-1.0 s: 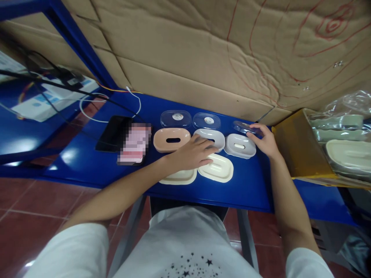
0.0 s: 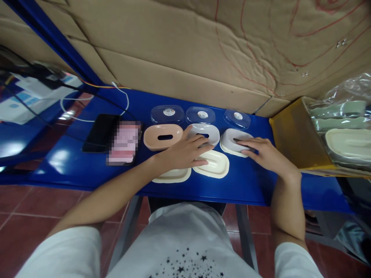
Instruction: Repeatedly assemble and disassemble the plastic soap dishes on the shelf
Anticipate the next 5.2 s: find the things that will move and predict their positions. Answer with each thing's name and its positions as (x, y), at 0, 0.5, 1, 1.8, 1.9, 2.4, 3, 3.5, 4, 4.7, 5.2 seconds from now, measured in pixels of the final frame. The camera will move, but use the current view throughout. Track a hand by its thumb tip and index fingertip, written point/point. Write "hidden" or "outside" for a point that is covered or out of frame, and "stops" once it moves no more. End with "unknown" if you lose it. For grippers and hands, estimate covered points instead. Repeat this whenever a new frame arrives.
peach slotted soap dish insert: (163, 137) (163, 137) (163, 137) (163, 137) (163, 137) (164, 155) (168, 159) (168, 158) (168, 158) (165, 159) (168, 158)
grey slotted soap dish insert: (237, 141) (238, 125) (237, 134) (233, 140) stops
clear lid with sticker: (168, 114) (168, 114) (168, 114) (168, 114) (168, 114) (168, 114) (168, 114) (168, 114) (160, 117) (166, 156) (168, 154)
cream soap dish base: (173, 173) (173, 173) (173, 173) (168, 167) (167, 166) (157, 171) hidden hidden hidden hidden hidden
cream soap dish base: (212, 164) (212, 164) (212, 164) (199, 160) (195, 157) stops
cream soap dish base: (233, 152) (238, 151) (244, 161) (236, 165) stops
left hand: (207, 161)/(213, 148) (206, 173)/(218, 155) (206, 171)/(208, 158) (169, 182)/(167, 162) (168, 179)/(163, 159) (165, 177)/(135, 153) (165, 175)/(160, 152) (162, 175)/(165, 165) (158, 172)/(154, 160) (159, 173)/(145, 157) (159, 171)/(156, 158)
right hand: (243, 151)/(236, 143) (238, 136)/(232, 132) (236, 140)/(237, 143) (193, 163)/(188, 160) (182, 155)/(175, 150) (182, 164)/(172, 163) (186, 169)/(174, 171) (175, 126)/(165, 112) (169, 131)/(160, 116) (178, 171)/(160, 151) (180, 168)/(166, 151)

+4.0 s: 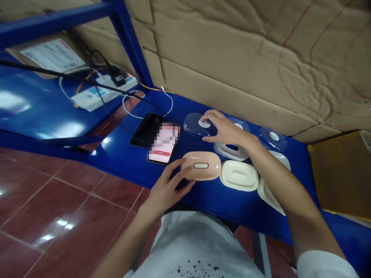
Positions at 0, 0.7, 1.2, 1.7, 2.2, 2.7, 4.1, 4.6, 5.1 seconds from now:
peach slotted soap dish insert: (201, 165) (199, 167) (200, 166) (204, 163) (206, 140) (206, 131) stops
grey slotted soap dish insert: (231, 148) (231, 148) (231, 148) (231, 145) (239, 144) (244, 148) (231, 163) stops
clear lid with sticker: (200, 125) (202, 164) (202, 163) (205, 161) (207, 137) (207, 128) stops
clear lid with sticker: (238, 127) (238, 127) (238, 127) (238, 127) (238, 127) (238, 127) (238, 127) (240, 127) (250, 145)
cream soap dish base: (239, 175) (239, 175) (239, 175) (239, 175) (239, 175) (248, 176) (233, 174) hidden hidden
left hand: (189, 178)/(192, 167) (191, 180)/(187, 163) (190, 177)/(193, 164) (192, 175)/(196, 164) (195, 147)/(198, 137) (232, 185)/(239, 166) (217, 171)/(233, 155) (220, 172)/(233, 152) (219, 172)/(234, 139)
right hand: (205, 140)/(200, 124) (209, 181)/(198, 159) (211, 179)/(203, 160) (228, 165)/(224, 151) (241, 169)/(238, 157) (253, 161)/(248, 155) (239, 181)/(232, 177) (240, 141)/(242, 129) (248, 161)/(253, 140)

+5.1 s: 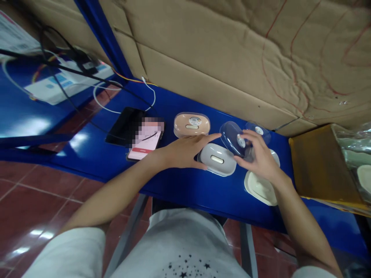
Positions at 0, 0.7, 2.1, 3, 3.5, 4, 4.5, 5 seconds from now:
peach slotted soap dish insert: (192, 127) (192, 127) (191, 123) (191, 122) (194, 118) stops
grey slotted soap dish insert: (218, 160) (219, 160) (221, 148) (222, 149) (229, 134) stops
grey slotted soap dish insert: (270, 158) (270, 158) (270, 158) (270, 158) (270, 158) (270, 158) (262, 156) (242, 156)
clear lid with sticker: (192, 124) (192, 124) (192, 121) (191, 119) (195, 115) stops
clear lid with sticker: (235, 139) (222, 159) (223, 145) (223, 147) (230, 132) stops
cream soap dish base: (261, 188) (261, 188) (261, 188) (261, 188) (261, 188) (252, 175) (236, 166) (225, 161)
left hand: (206, 168)/(220, 134) (204, 168)/(223, 139) (201, 152)/(201, 142) (201, 148)/(206, 138) (196, 131)/(204, 120) (220, 180)/(229, 170) (215, 172)/(212, 168) (211, 173)/(224, 145)
right hand: (234, 155)/(239, 134) (223, 174)/(223, 157) (230, 160)/(222, 144) (228, 161)/(221, 147) (241, 152)/(237, 133) (238, 186)/(228, 176) (257, 167)/(254, 160) (240, 168)/(237, 159)

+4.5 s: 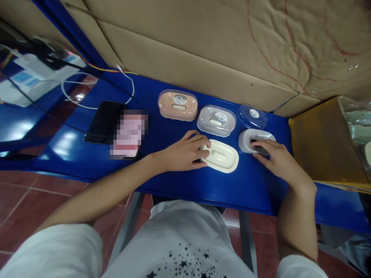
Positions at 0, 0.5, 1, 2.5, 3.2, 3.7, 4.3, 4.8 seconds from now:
grey slotted soap dish insert: (256, 142) (231, 144) (214, 153) (225, 158) (220, 156) (218, 154) (241, 150) (258, 133)
clear lid with sticker: (253, 116) (253, 116) (253, 116) (254, 120) (222, 152) (219, 152) (242, 148) (259, 130)
cream soap dish base: (220, 156) (207, 151) (201, 165) hidden hidden hidden hidden hidden
left hand: (206, 163)/(203, 160) (202, 164)/(213, 134) (201, 168)/(218, 134) (209, 165)/(215, 158) (205, 166)/(219, 134) (206, 164)/(218, 137) (200, 142)/(208, 124) (181, 119)/(182, 96)
right hand: (252, 154)/(249, 147) (232, 157)/(228, 147) (213, 169)/(206, 161) (249, 135)/(257, 121) (232, 168)/(232, 148) (222, 169)/(219, 149) (244, 161)/(245, 145) (255, 142)/(252, 128)

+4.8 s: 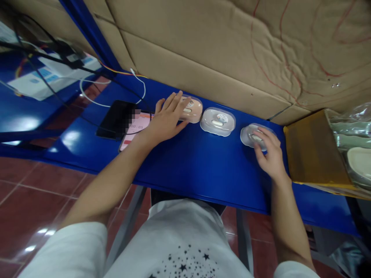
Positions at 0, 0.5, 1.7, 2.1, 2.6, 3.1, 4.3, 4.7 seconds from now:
peach slotted soap dish insert: (188, 110) (188, 129) (192, 152) (196, 151) (196, 151) (193, 154) (192, 136) (194, 149)
grey slotted soap dish insert: (217, 123) (220, 134) (232, 143) stops
clear lid with sticker: (188, 107) (187, 127) (192, 113) stops
clear lid with sticker: (219, 120) (222, 131) (230, 140) stops
left hand: (188, 121)/(190, 101) (190, 141)/(193, 125) (197, 124)/(198, 108) (193, 169)/(200, 150) (194, 166)/(197, 151) (161, 140)/(159, 123) (191, 146)/(192, 137) (192, 159)/(195, 147)
right hand: (254, 145)/(252, 132) (220, 147)/(220, 134) (201, 166)/(190, 163) (202, 165)/(191, 163) (202, 167)/(194, 162) (201, 167)/(194, 165) (203, 166)/(194, 157) (204, 171)/(196, 170)

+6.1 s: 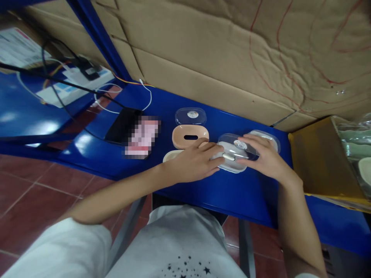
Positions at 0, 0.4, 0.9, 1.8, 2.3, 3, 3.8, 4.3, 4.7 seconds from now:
grey slotted soap dish insert: (231, 158) (229, 155) (229, 164) (229, 143) stops
grey slotted soap dish insert: (265, 142) (265, 142) (265, 142) (265, 142) (265, 142) (262, 158) (259, 172) (268, 180) (259, 150)
clear lid with sticker: (238, 147) (222, 124) (225, 122) stops
clear lid with sticker: (265, 140) (265, 140) (265, 140) (265, 140) (262, 143) (259, 132) (254, 131) stops
cream soap dish base: hidden hidden hidden hidden hidden hidden hidden (254, 195) (256, 182)
left hand: (218, 167)/(222, 161) (218, 168)/(218, 163) (219, 174)/(221, 173) (220, 156)/(221, 151) (212, 175)/(217, 155) (247, 187)/(259, 172) (230, 214)/(238, 203) (236, 215)/(247, 210) (246, 221)/(251, 197)
right hand: (237, 157)/(237, 139) (223, 135)/(223, 119) (246, 150)/(242, 140) (219, 185)/(215, 181) (258, 154)/(263, 137) (256, 140)/(258, 128) (254, 189)/(253, 172) (263, 195)/(261, 183) (256, 160)/(253, 153)

